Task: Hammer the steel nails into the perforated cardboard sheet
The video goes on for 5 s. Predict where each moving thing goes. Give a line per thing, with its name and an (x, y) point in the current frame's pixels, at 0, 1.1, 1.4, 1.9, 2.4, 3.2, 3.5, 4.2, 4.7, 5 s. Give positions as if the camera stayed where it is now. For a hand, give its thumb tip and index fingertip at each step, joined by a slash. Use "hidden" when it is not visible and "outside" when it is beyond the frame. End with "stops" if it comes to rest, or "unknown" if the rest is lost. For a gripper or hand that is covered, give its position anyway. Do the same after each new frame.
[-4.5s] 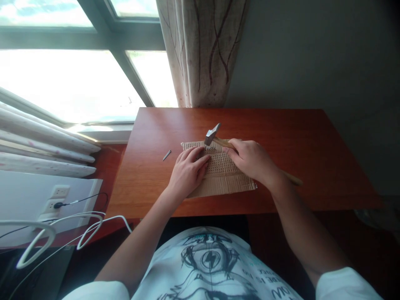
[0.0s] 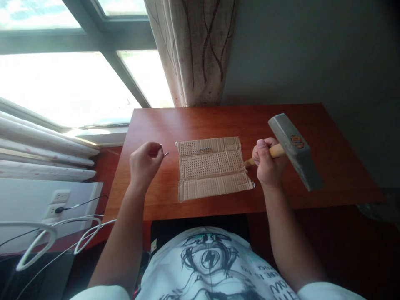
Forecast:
wooden-handled hammer: hidden (282, 153) (284, 153) (285, 153) (284, 153) (282, 154) (274, 152) (215, 140) stops
steel nail: (162, 148) (197, 145) stops
left hand: (162, 150)/(161, 149) (195, 147)/(197, 146) stops

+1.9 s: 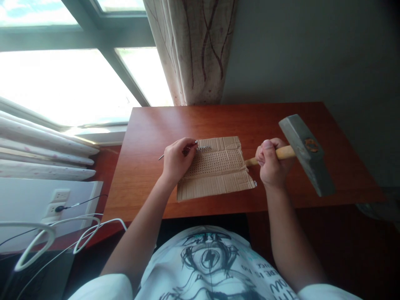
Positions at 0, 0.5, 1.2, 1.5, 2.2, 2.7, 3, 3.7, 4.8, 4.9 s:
wooden-handled hammer: (285, 152) (284, 153) (282, 153) (274, 151) (214, 139) (214, 138) (215, 138) (215, 143) stops
left hand: (194, 146)/(196, 145) (194, 146)/(196, 146) (195, 147)/(197, 146) (195, 148)/(197, 146) (195, 147)/(196, 147) (195, 148)/(198, 146) (195, 148)/(197, 146) (195, 149)/(198, 147) (198, 161)/(201, 157) (198, 160)/(201, 158)
right hand: (266, 141)/(267, 155) (265, 141)/(266, 155) (264, 141)/(264, 156) (255, 141)/(255, 155) (211, 146)/(220, 151) (213, 146)/(221, 149) (214, 145)/(222, 149) (215, 149)/(221, 151) (213, 150)/(218, 151) (213, 150)/(218, 152)

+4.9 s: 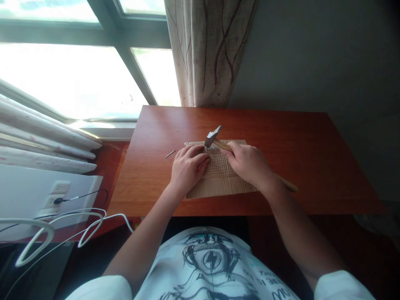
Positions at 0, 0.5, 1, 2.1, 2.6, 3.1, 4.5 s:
wooden-handled hammer: (224, 146) (222, 148) (237, 141) (303, 143) (307, 143) (308, 145) (310, 147)
steel nail: (170, 154) (170, 154) (170, 154) (170, 154) (174, 152) (173, 139) (204, 145)
left hand: (207, 160)/(210, 158) (207, 160)/(209, 158) (207, 160)/(210, 158) (206, 155)/(210, 150) (173, 151)/(172, 152) (175, 143)/(173, 140) (203, 147)/(204, 146)
right hand: (224, 150)/(228, 153) (222, 152)/(226, 155) (232, 146)/(235, 151) (290, 130)/(285, 151) (291, 131)/(286, 153) (294, 131)/(288, 154) (295, 133)/(289, 155)

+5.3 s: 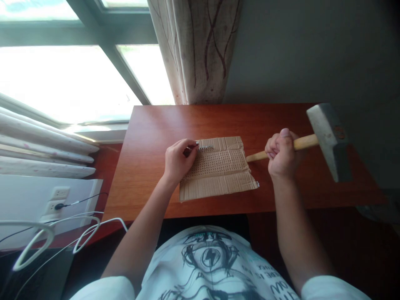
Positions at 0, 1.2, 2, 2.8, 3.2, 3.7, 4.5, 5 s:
wooden-handled hammer: (302, 142) (211, 142) (217, 143) (210, 144) (210, 144) (214, 143) (260, 145) (253, 145)
left hand: (196, 148)/(197, 147) (196, 149)/(197, 149) (194, 151)/(197, 145) (199, 158)/(195, 147) stops
right hand: (285, 128)/(282, 151) (213, 147)/(220, 151) (219, 148)/(224, 152) (214, 148)/(221, 152) (212, 148)/(219, 152) (214, 147)/(220, 153) (256, 149)/(261, 142) (247, 144)/(250, 140)

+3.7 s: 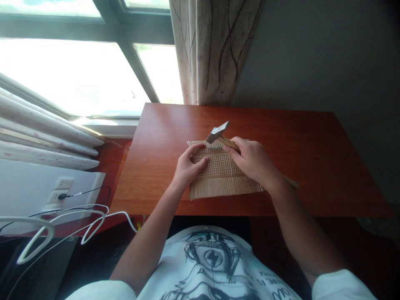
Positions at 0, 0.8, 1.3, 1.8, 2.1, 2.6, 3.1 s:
wooden-handled hammer: (229, 143) (269, 149) (261, 148) (252, 141) stops
left hand: (208, 157)/(205, 147) (209, 157)/(205, 147) (209, 157)/(205, 147) (210, 157)/(205, 147) (210, 157)/(206, 146) (208, 157)/(204, 142) (196, 158)/(185, 145)
right hand: (226, 148)/(231, 153) (263, 153)/(268, 146) (254, 147)/(257, 143) (248, 141)/(249, 139) (249, 140)/(250, 140) (255, 140)/(254, 138) (253, 156)/(242, 156)

